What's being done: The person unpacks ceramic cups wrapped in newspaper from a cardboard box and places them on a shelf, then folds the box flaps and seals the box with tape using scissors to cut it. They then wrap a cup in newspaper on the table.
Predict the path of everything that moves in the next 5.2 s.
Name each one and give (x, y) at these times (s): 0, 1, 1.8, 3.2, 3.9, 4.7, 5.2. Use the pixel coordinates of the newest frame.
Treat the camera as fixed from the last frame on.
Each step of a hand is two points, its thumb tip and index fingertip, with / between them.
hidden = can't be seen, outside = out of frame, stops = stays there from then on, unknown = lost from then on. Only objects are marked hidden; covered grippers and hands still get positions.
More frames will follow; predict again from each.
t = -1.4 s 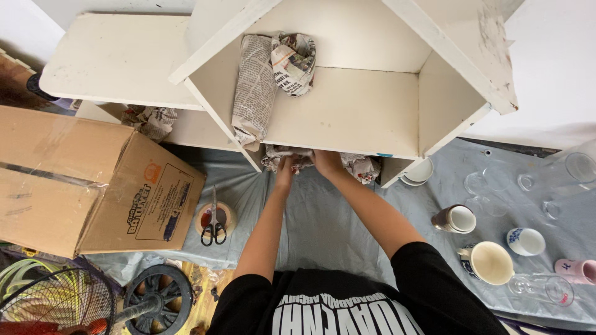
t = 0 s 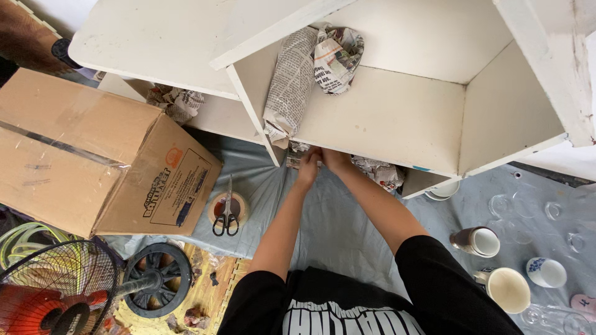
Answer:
newspaper sheet: (302, 153) (310, 163) (295, 197) (385, 234) (433, 254) (425, 265) (374, 257)
left hand: (321, 147)/(329, 140) (299, 146)/(296, 146) (262, 194)/(268, 195) (347, 225)/(359, 231) (363, 229)/(368, 223) (403, 253)/(382, 208) (358, 221)/(357, 218)
right hand: (312, 139)/(314, 139) (310, 176)/(301, 140) (330, 181)/(319, 173) (413, 265)/(411, 256) (468, 291)/(472, 286) (477, 276)/(466, 254) (426, 274)/(420, 269)

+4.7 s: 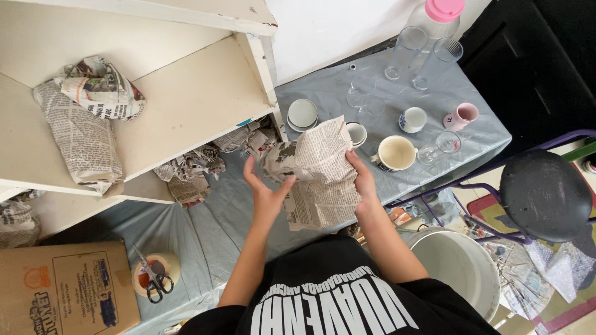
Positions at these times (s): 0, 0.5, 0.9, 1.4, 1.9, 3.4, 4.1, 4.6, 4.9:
newspaper sheet: (317, 174) (290, 199) (271, 204) (254, 189) (244, 207) (234, 212) (233, 211) (230, 202) (242, 186)
white saucer with dark rim: (302, 113) (302, 113) (302, 113) (302, 113) (299, 110) (367, 34) (348, 72) (342, 112) (311, 142)
left hand: (292, 178)/(253, 159) (255, 183)/(256, 181) (237, 192)/(238, 190) (230, 192)/(230, 187) (214, 217)/(214, 212) (210, 213)/(212, 211) (211, 213)/(212, 207) (206, 213)/(207, 207) (222, 197)/(224, 192)
right hand: (349, 153)/(336, 144) (331, 180)/(328, 179) (344, 187)/(341, 185) (334, 162)/(331, 159) (301, 115)/(300, 123) (375, 26)/(377, 29) (359, 42)/(359, 44) (334, 90)/(340, 91) (312, 124)/(316, 123)

